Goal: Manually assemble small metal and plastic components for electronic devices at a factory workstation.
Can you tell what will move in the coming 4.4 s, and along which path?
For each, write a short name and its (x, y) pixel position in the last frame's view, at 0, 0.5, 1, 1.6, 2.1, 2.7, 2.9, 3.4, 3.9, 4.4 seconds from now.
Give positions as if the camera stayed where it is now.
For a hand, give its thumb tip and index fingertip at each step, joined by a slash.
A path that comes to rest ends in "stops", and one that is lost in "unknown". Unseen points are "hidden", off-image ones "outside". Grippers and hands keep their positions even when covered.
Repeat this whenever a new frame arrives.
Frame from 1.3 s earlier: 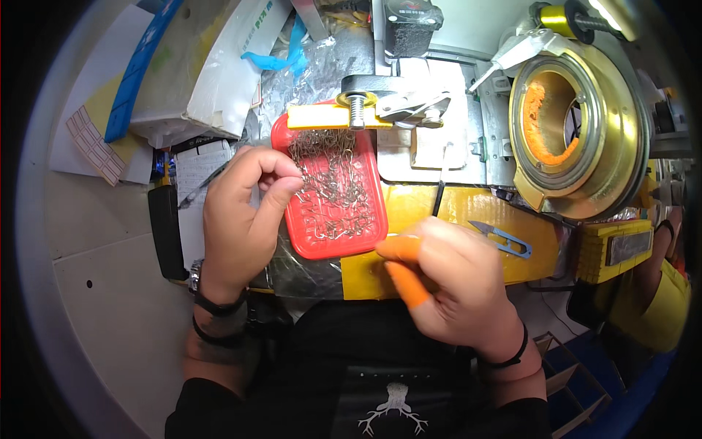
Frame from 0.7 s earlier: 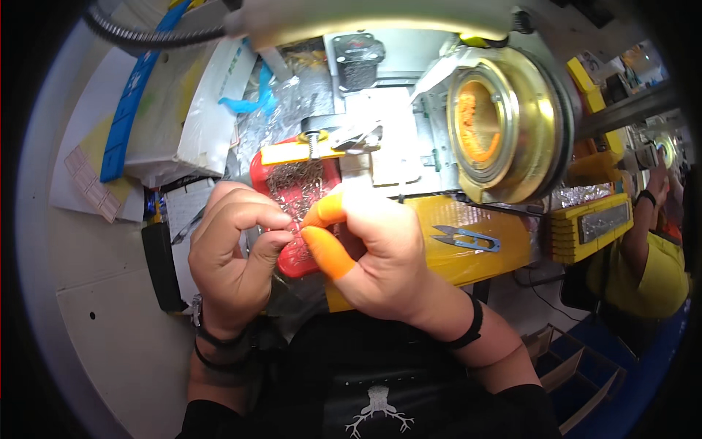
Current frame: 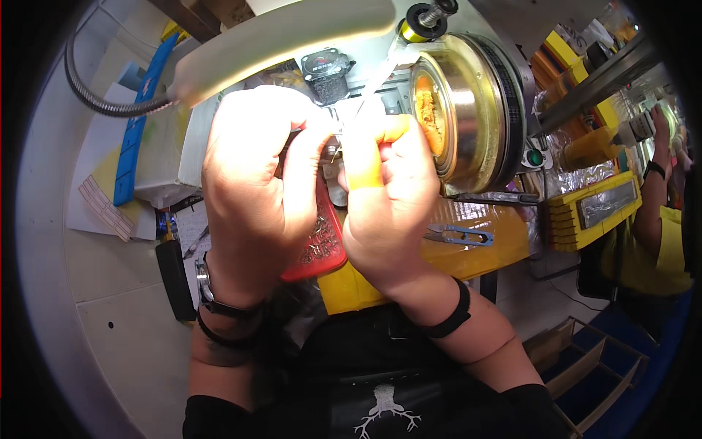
left hand: (304, 131)/(303, 126) (299, 143)/(305, 123) (297, 178)/(312, 134) (311, 185)/(310, 121) (269, 103)/(318, 91) (238, 160)/(254, 134) (327, 244)/(327, 231) (231, 149)/(254, 122) (239, 170)/(245, 130) (283, 135)/(288, 121)
right hand: (354, 134)/(359, 141) (347, 128)/(347, 140) (349, 124)/(347, 139) (342, 126)/(348, 132) (351, 151)/(352, 126) (320, 315)/(308, 303) (317, 379)/(314, 365) (348, 148)/(348, 138) (348, 132)/(347, 130) (349, 135)/(348, 132)

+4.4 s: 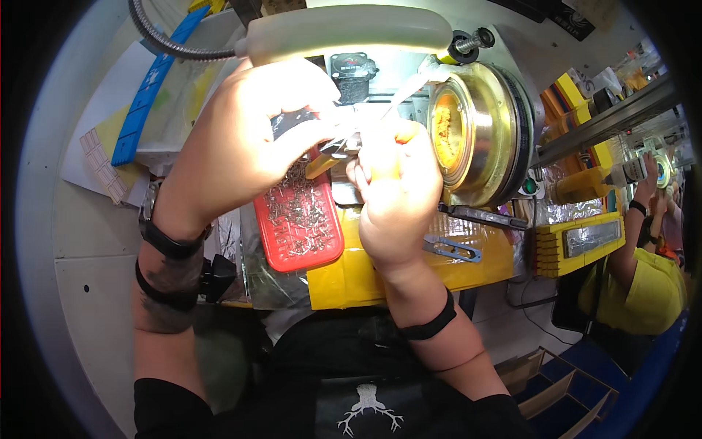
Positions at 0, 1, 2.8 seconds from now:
left hand: (309, 125)/(316, 112) (313, 170)/(316, 106) (294, 115)/(307, 113)
right hand: (372, 136)/(371, 133) (368, 134)/(370, 139) (412, 283)/(423, 276)

